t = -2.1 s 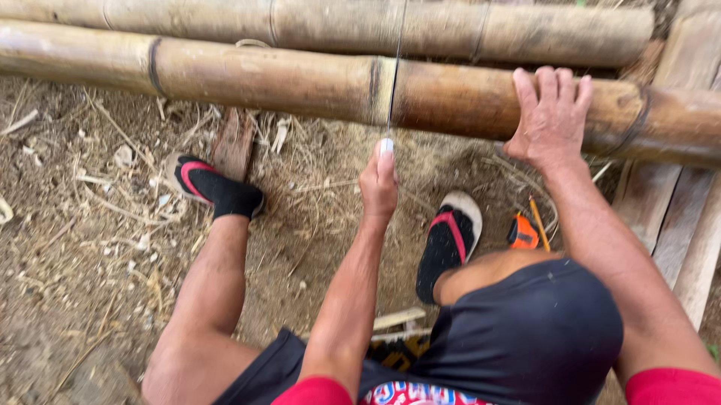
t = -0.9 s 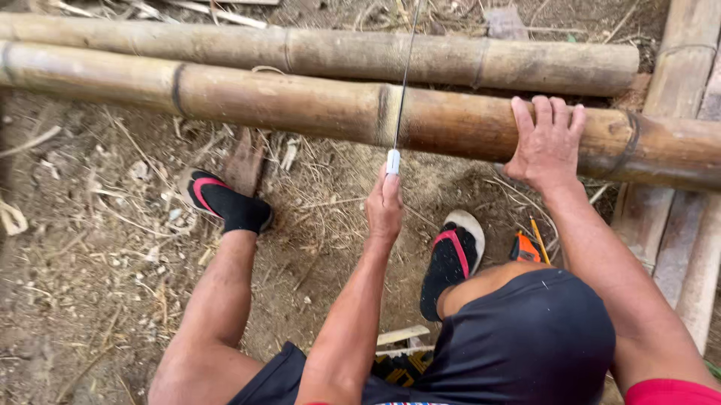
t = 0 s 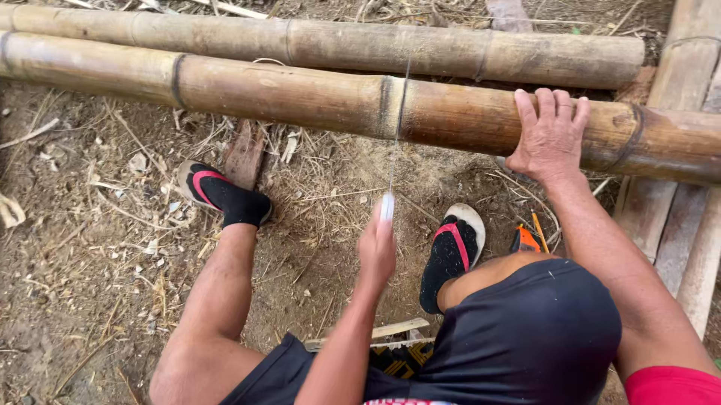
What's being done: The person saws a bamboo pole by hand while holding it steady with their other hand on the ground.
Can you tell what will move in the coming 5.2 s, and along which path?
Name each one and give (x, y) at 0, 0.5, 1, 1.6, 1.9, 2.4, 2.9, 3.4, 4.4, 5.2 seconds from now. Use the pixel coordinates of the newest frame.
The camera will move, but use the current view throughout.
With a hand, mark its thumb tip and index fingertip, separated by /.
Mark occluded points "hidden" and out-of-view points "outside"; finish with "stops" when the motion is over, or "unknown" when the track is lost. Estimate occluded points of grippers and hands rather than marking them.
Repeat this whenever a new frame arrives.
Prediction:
hand saw with white and black handle: (393, 166) (377, 250) (401, 158) (399, 147) (379, 233) (389, 182) (402, 113) (388, 194) (399, 138) (389, 175)
left hand: (384, 222)/(379, 203) (357, 334)/(358, 306) (390, 216)/(393, 201) (387, 194)/(386, 182) (361, 298)/(361, 280) (375, 239)/(377, 223) (390, 150)/(384, 146) (376, 246)/(372, 230) (384, 179)/(384, 170) (377, 227)/(372, 206)

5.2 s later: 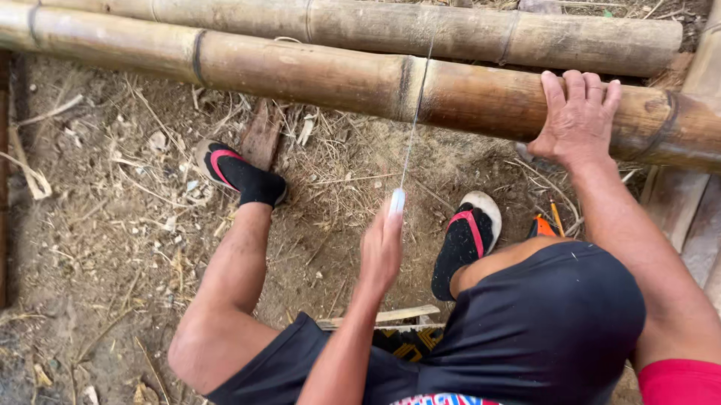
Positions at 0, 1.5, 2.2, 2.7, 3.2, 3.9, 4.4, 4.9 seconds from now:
hand saw with white and black handle: (408, 158) (402, 174) (409, 145) (417, 107) (415, 119) (412, 123) (390, 208) (400, 165)
left hand: (394, 208)/(389, 188) (387, 236)/(382, 220) (398, 193)/(389, 177) (408, 143)/(408, 140) (405, 157)/(399, 142) (404, 163)/(405, 154) (371, 284)/(371, 264) (383, 212)/(375, 197)
right hand: (522, 149)/(549, 72) (521, 145)/(548, 78) (526, 149)/(542, 75) (521, 148)/(545, 73) (534, 137)/(546, 69) (521, 149)/(543, 83) (527, 140)/(548, 76) (518, 145)/(541, 71)

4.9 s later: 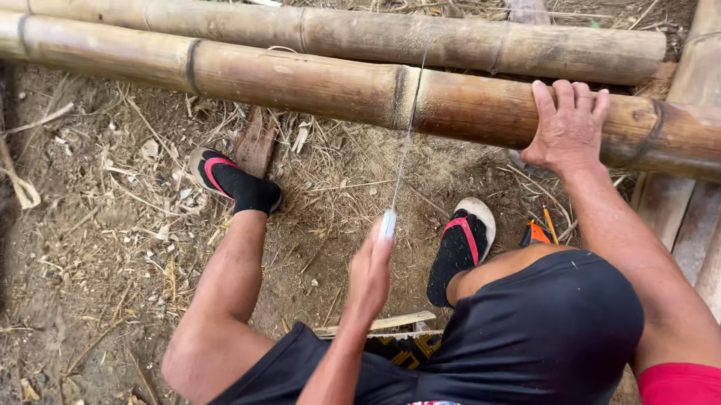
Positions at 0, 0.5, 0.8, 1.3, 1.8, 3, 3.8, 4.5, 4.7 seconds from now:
hand saw with white and black handle: (400, 178) (416, 112) (399, 199) (413, 114) (404, 153) (388, 226) (384, 215) (385, 218) (406, 122)
left hand: (384, 225)/(375, 208) (404, 144)/(408, 150) (379, 269)/(376, 247) (400, 153)/(401, 154) (389, 201)/(391, 195) (372, 298)/(370, 277) (367, 281)/(368, 260) (363, 287)/(362, 264) (396, 162)/(396, 152)
right hand: (515, 156)/(538, 84) (526, 156)/(540, 85) (524, 156)/(543, 91) (522, 157)/(539, 82) (526, 154)/(539, 89) (517, 164)/(525, 77) (509, 162)/(526, 86) stops

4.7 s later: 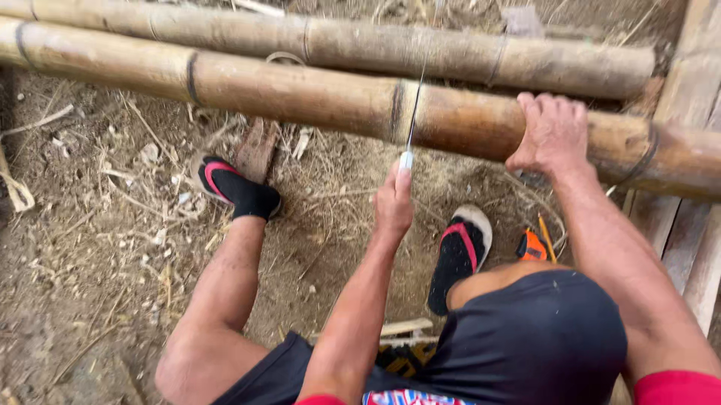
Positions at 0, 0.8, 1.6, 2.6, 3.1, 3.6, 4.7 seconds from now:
hand saw with white and black handle: (411, 133) (409, 131) (406, 163) (389, 219) (391, 216) (407, 138) (394, 208)
left hand: (403, 171)/(401, 161) (401, 171)/(402, 165) (392, 213)/(390, 197) (370, 285)/(369, 263) (374, 286)/(372, 264) (394, 175)/(402, 176) (375, 276)/(373, 258)

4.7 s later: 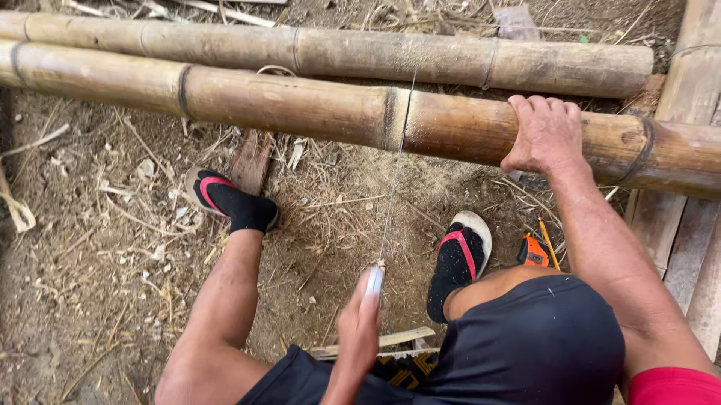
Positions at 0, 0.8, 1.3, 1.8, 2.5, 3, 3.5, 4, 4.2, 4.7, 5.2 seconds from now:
hand saw with white and black handle: (388, 223) (398, 171) (398, 161) (398, 163) (387, 214) (377, 254) (393, 163) (393, 164) (393, 174) (394, 156) (373, 267)
long glossy brown bamboo pole: (368, 115) (368, 120) (367, 116) (368, 118) (363, 123) stops
left hand: (369, 295)/(368, 274) (390, 230)/(385, 213) (407, 219)/(382, 188) (408, 209)/(384, 180) (368, 285)/(366, 260) (360, 332)/(362, 309) (380, 212)/(376, 197) (388, 207)/(379, 192) (384, 218)/(388, 206) (389, 197)/(385, 183) (356, 338)/(356, 310)
right hand: (506, 172)/(513, 100) (507, 174)/(512, 103) (506, 170)/(510, 99) (507, 173)/(512, 100) (503, 176)/(513, 106) (498, 184)/(512, 111) (496, 180)/(511, 107) (493, 186)/(507, 114) (495, 186)/(510, 114) (499, 178)/(508, 109) (495, 181)/(506, 109)

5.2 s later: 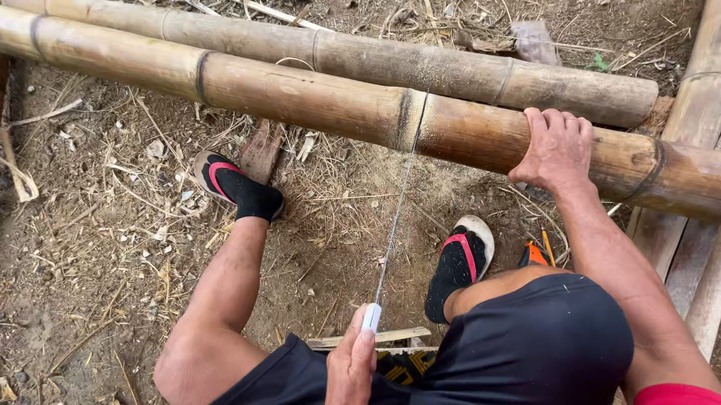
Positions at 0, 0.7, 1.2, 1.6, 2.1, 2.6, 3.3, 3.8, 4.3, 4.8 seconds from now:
hand saw with white and black handle: (386, 253) (387, 245) (407, 183) (407, 156) (412, 137) (389, 225) (386, 243) (410, 158) (411, 160) (386, 233)
left hand: (366, 319)/(366, 294) (368, 317)/(369, 294) (393, 234)/(386, 212) (398, 196)/(398, 181) (399, 169)/(403, 164) (364, 283)/(370, 270) (365, 312)/(375, 311) (395, 191)/(403, 211) (403, 190)/(411, 199) (364, 298)/(375, 301)
right hand: (511, 180)/(529, 110) (514, 176)/(529, 107) (513, 178)/(528, 108) (506, 177)/(524, 110) (501, 174)/(514, 102) (499, 172)/(513, 101) (497, 178)/(512, 110) (497, 174)/(512, 106) stops

